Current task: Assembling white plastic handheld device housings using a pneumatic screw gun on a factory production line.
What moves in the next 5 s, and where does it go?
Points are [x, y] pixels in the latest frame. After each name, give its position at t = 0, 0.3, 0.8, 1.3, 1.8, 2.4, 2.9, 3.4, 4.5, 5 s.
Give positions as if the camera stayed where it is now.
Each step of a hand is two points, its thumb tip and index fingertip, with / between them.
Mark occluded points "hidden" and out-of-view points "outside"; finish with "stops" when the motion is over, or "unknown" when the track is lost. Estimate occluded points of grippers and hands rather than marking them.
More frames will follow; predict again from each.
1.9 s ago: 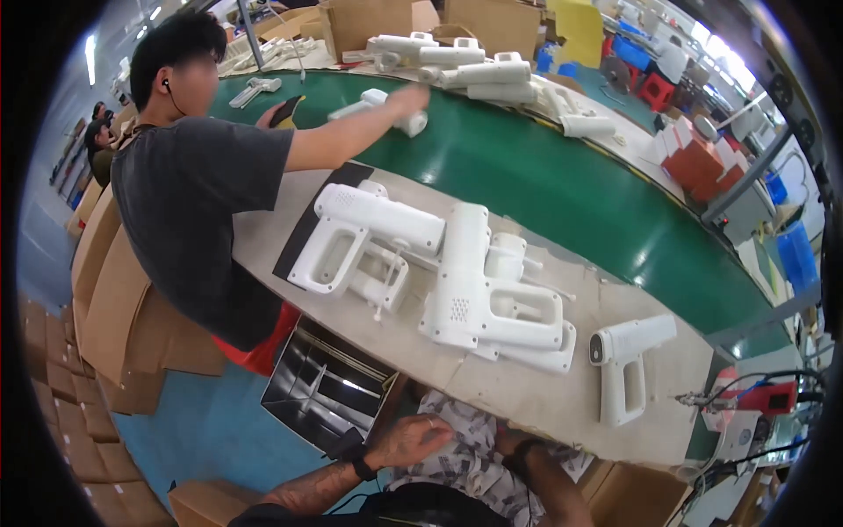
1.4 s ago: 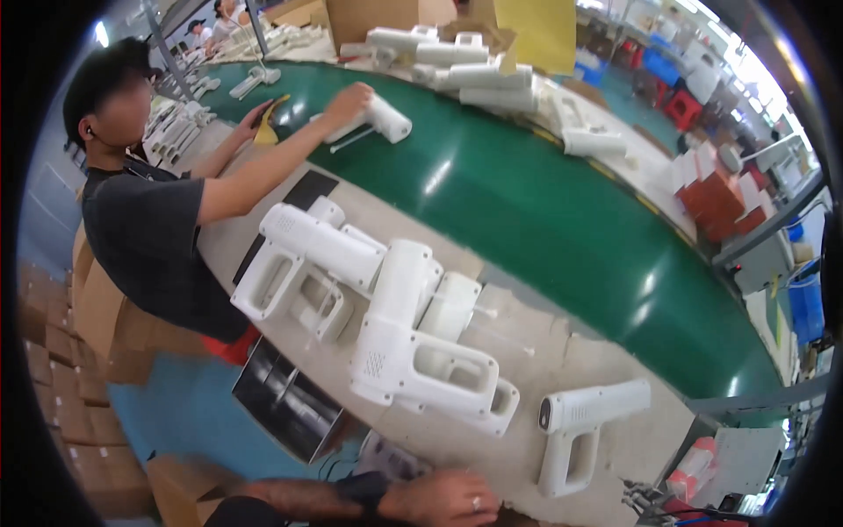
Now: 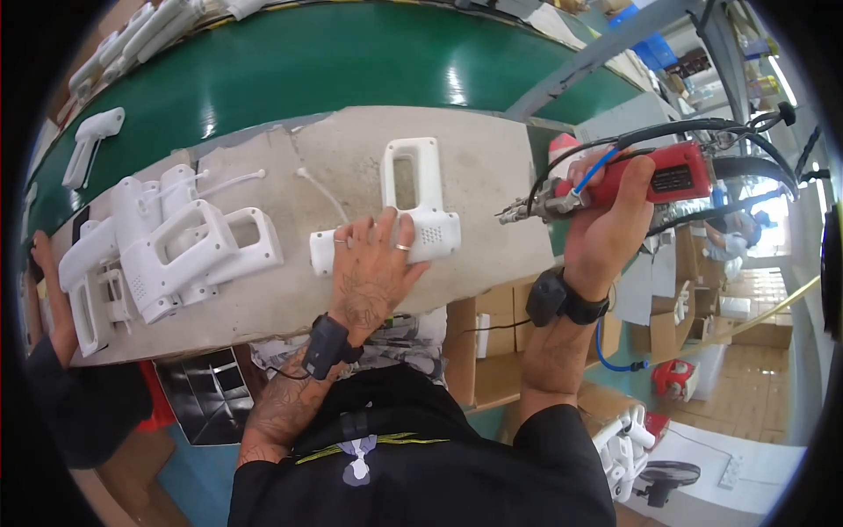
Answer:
white plastic device housing: [402, 227] [407, 221] [407, 221] [407, 221] [398, 182] [395, 188] [394, 188] [396, 212] stops
red pneumatic screw gun: [632, 180] [665, 198] [588, 89] [592, 159] [599, 143] [516, 129] [494, 122] [557, 149] [485, 88] [433, 78]
left hand: [418, 270]/[408, 226] [385, 335]/[386, 325] [397, 390]/[400, 381] [422, 365]/[422, 355] [423, 231]/[431, 158] [419, 232]/[424, 162] [416, 234]/[424, 162] [421, 252]/[409, 198] [419, 257]/[406, 196] [418, 259]/[409, 199]
right hand: [646, 162]/[612, 147] [678, 214]/[628, 178] [689, 182]/[634, 124] [704, 234]/[631, 148] [682, 263]/[627, 160] [651, 253]/[573, 153] [605, 236]/[534, 167] [669, 259]/[631, 159] [602, 195]/[596, 125] [594, 184]/[523, 127]

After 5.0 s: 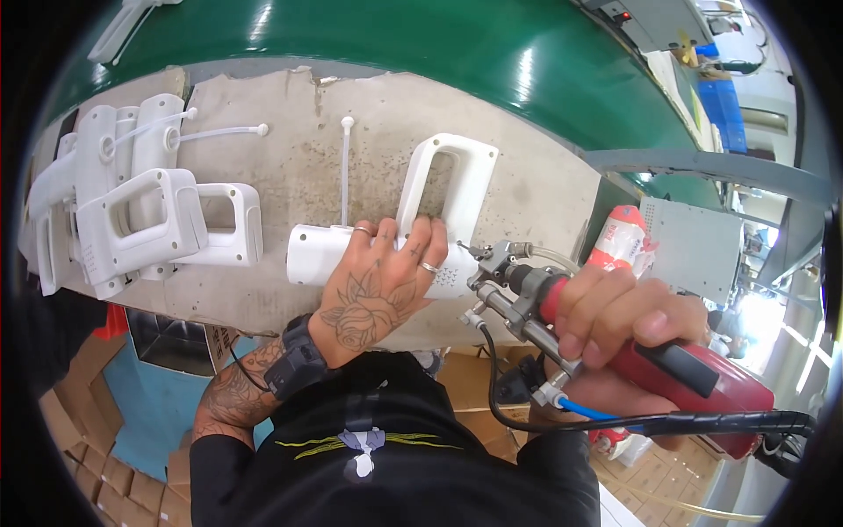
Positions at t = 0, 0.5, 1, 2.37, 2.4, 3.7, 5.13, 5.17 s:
white plastic device housing: [414, 237] [410, 286] [400, 294] [365, 307] [365, 306] [433, 260] [486, 260] [489, 262]
red pneumatic screw gun: [630, 343] [663, 395] [656, 335] [599, 292] [593, 288] [599, 353] [627, 438] [632, 442]
left hand: [419, 292]/[434, 227] [407, 308]/[437, 256] [401, 324]/[446, 274] [348, 328]/[357, 270] [347, 327]/[357, 270] [400, 296]/[411, 229] [426, 283]/[442, 219] [429, 287]/[446, 223]
right hand: [654, 459]/[644, 325] [675, 504]/[725, 384] [680, 453]/[719, 314] [662, 482]/[650, 247] [672, 468]/[635, 243] [638, 478]/[598, 333] outside/[662, 447] outside/[680, 472]

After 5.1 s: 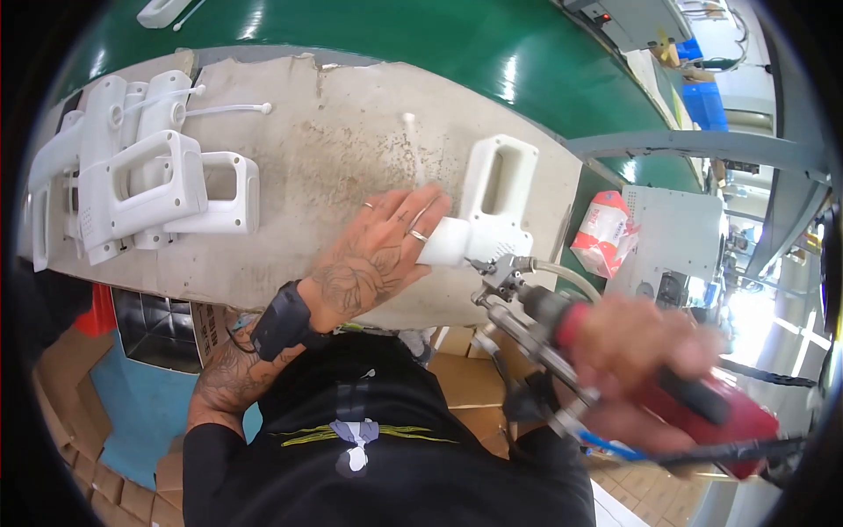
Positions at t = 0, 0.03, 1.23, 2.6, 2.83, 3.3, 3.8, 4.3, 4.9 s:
white plastic device housing: [474, 224] [478, 225] [473, 232] [543, 42] stops
red pneumatic screw gun: [632, 369] [637, 375] [608, 408] [691, 404] [691, 404] [691, 404] [691, 404] [700, 264] [675, 349]
white plastic device housing: [165, 11] [165, 11] [165, 11] [165, 11] [165, 11] [165, 11] [165, 11] outside [419, 194]
left hand: [416, 259]/[432, 192] [419, 262]/[436, 196] [396, 264]/[416, 204] [534, 151]/[547, 152] [527, 131]/[539, 131] [432, 122]/[452, 106] [404, 35]/[382, 26] outside [371, 155]/[396, 145]
right hand: [659, 479]/[673, 351] [666, 499]/[698, 374] outside/[677, 444] [635, 438]/[637, 426] [688, 305]/[690, 305] [674, 290]/[676, 294] [586, 480]/[610, 448] [614, 227]/[640, 176] [676, 342]/[674, 279]

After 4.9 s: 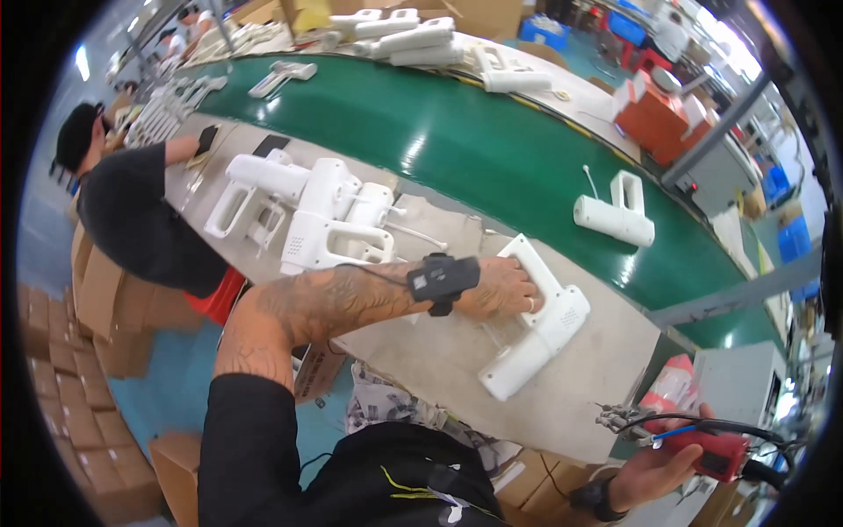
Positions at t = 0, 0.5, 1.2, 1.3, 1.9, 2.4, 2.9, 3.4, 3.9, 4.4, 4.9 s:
red pneumatic screw gun: [692, 444] [677, 440] [640, 429] [635, 428] [627, 396] [640, 398] [624, 369] [633, 374] [614, 342] [642, 343] [628, 327]
white plastic device housing: [540, 323] [562, 337] [547, 344] [546, 342] [541, 337] [527, 348] [527, 347] [526, 343] [525, 344] [507, 371] [505, 367]
left hand: [511, 305]/[529, 302] [530, 372]/[552, 337] [556, 364]/[547, 348] [558, 365]/[547, 349] [550, 367]/[549, 343] [509, 396]/[541, 346] [507, 397]/[540, 348] [509, 395]/[539, 346] [509, 394]/[540, 348] [489, 409]/[519, 378] [492, 407]/[519, 379]
right hand: [701, 450]/[712, 407] [677, 512]/[692, 432] [647, 510]/[654, 434] [645, 508]/[652, 429] [637, 478]/[631, 409] [661, 492]/[667, 399] [649, 438]/[631, 380] [667, 470]/[666, 369] [639, 401]/[630, 359] [652, 424]/[692, 334] [686, 365]/[655, 325]

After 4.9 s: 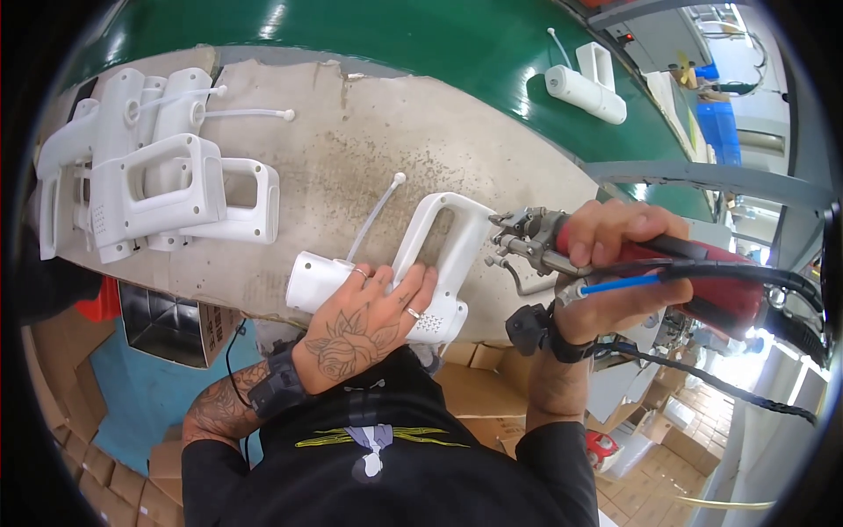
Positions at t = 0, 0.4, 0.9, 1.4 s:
red pneumatic screw gun: [639, 261] [676, 301] [614, 240] [647, 277]
left hand: [403, 314]/[428, 271] [403, 311]/[430, 270] [407, 312]/[430, 270] [383, 312]/[402, 273]
right hand: [697, 310]/[639, 221] [735, 416]/[754, 241] [677, 329]/[653, 165] [719, 398]/[672, 204]

